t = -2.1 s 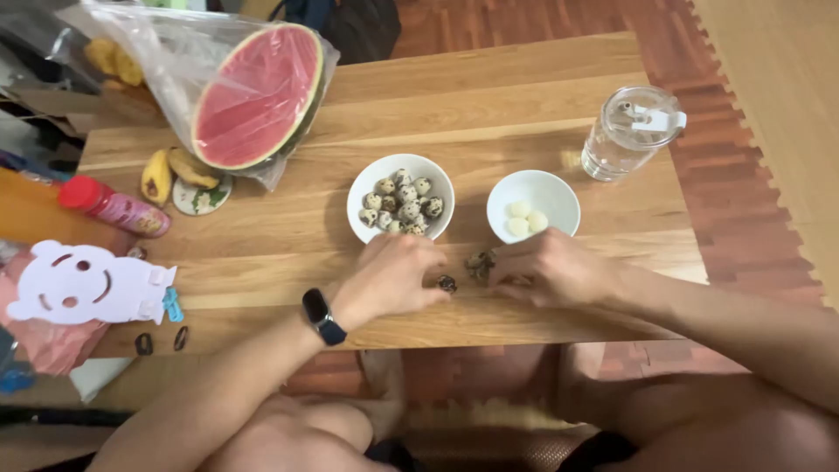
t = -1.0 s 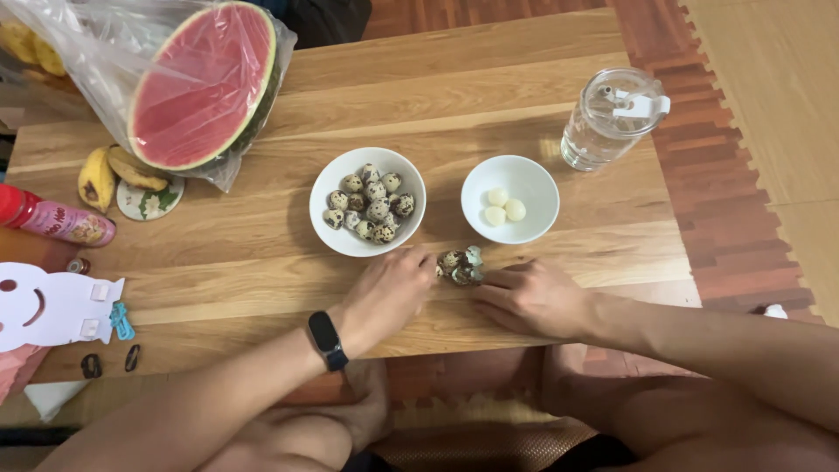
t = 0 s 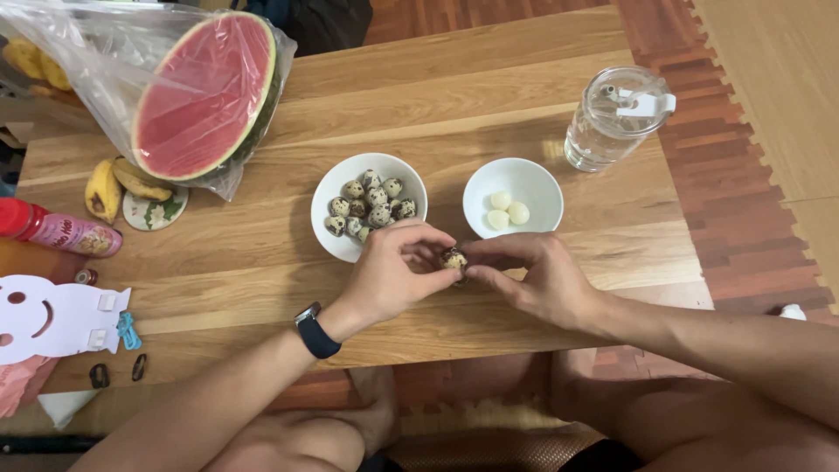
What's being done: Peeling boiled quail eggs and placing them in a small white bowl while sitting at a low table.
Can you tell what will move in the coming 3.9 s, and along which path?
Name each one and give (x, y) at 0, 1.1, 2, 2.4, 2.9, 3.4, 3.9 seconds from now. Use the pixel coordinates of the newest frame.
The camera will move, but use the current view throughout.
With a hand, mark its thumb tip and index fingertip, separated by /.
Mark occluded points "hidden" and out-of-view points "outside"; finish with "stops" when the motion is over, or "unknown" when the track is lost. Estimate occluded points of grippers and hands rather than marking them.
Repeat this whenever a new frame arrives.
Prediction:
right hand: (475, 274)/(465, 250) (473, 267)/(464, 252) (482, 265)/(480, 251) (483, 263)/(480, 251) (481, 261)/(474, 248) (479, 268)/(474, 258) (480, 270)/(479, 260)

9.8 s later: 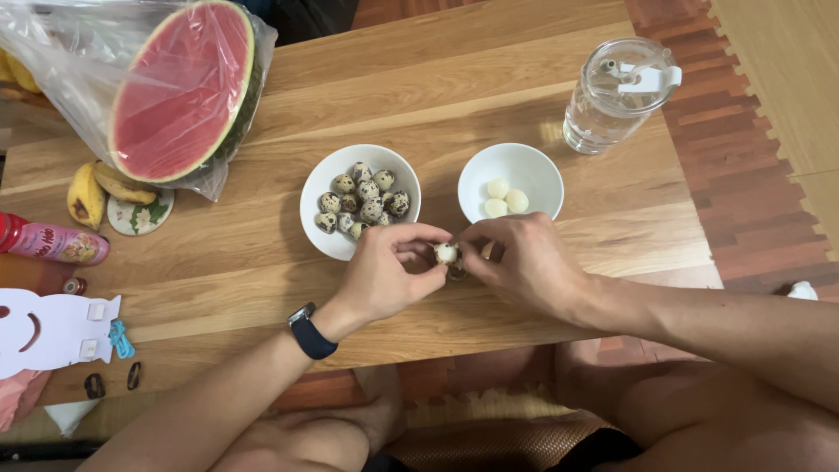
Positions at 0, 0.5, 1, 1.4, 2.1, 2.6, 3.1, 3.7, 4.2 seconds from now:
quail egg: (446, 253) (444, 252) (442, 246) (447, 250) (449, 252) (440, 249) (430, 243) (439, 246) (441, 251)
left hand: (445, 268)/(450, 239) (443, 267)/(442, 243) (441, 261)/(443, 223) (449, 267)/(448, 225) (449, 270)/(451, 232) (445, 259)/(439, 238) (435, 256)/(435, 226) (433, 262)/(438, 230) (437, 267)/(443, 238)

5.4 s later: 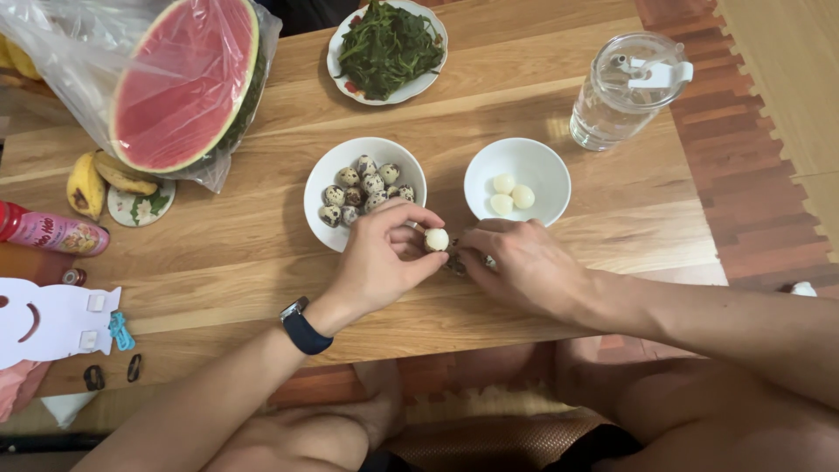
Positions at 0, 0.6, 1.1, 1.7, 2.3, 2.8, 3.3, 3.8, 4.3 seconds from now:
right hand: (467, 260)/(462, 246) (467, 248)/(458, 233) (465, 248)/(458, 236) (468, 244)/(463, 237) (467, 249)/(462, 236) (465, 249)/(452, 235) (464, 253)/(454, 236) (464, 244)/(462, 240) (471, 237)/(472, 233)

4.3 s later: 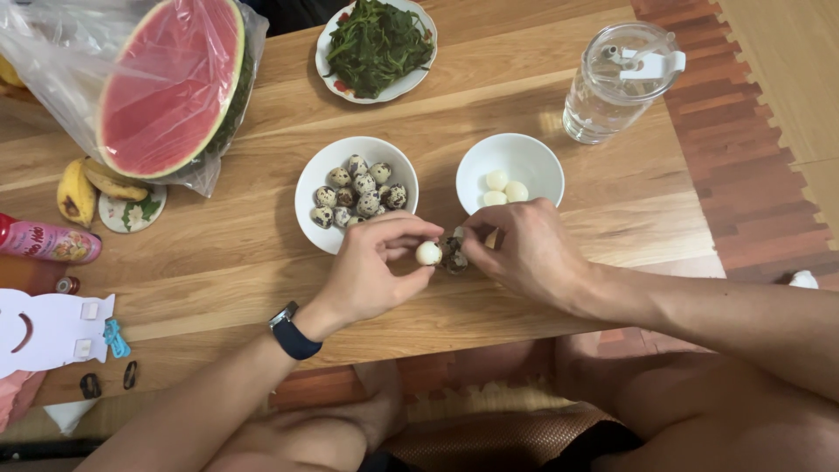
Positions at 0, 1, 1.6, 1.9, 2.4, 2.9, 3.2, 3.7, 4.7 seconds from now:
right hand: (468, 235)/(468, 231) (457, 253)/(447, 240) (458, 251)/(458, 243) (462, 245)/(463, 239) (463, 247)/(462, 236) (468, 245)/(472, 238) (473, 248)/(460, 228) (455, 254)/(445, 235) (457, 246)/(454, 233)

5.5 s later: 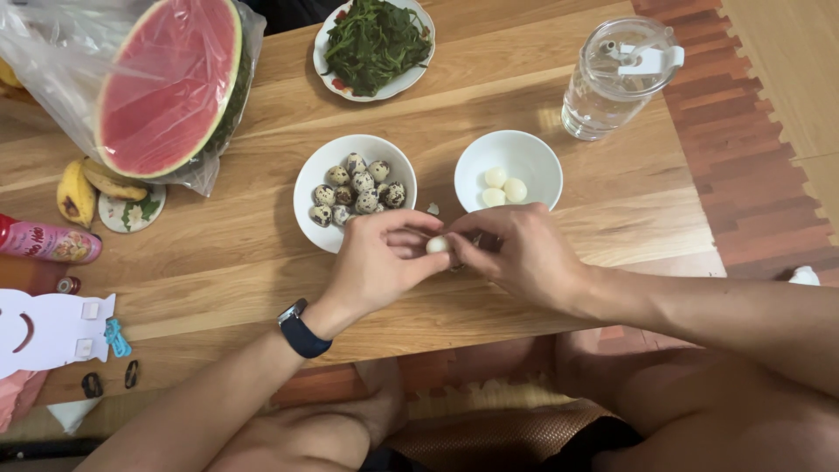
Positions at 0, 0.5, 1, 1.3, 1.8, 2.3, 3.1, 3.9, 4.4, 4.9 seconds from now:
quail egg: (438, 245) (433, 241) (414, 215) (456, 185) (492, 196) stops
quail egg: hidden hidden hidden hidden hidden hidden (363, 206) (423, 280) (429, 273) (441, 257)
left hand: (445, 257)/(441, 227) (440, 253)/(438, 230) (412, 225)/(416, 198) (461, 202)/(454, 164) (462, 184)/(462, 162) (346, 229)/(336, 226) (374, 209)/(369, 193) (396, 297)/(421, 267) (407, 291)/(423, 266) (440, 265)/(443, 248)
right hand: (453, 242)/(453, 234) (464, 229)/(468, 227) (465, 251)/(463, 237) (480, 264)/(461, 240) (508, 285)/(463, 264) (505, 271)/(446, 249) (498, 281)/(447, 256) (477, 287)/(466, 271) (470, 281)/(459, 266) (473, 268)/(458, 251)

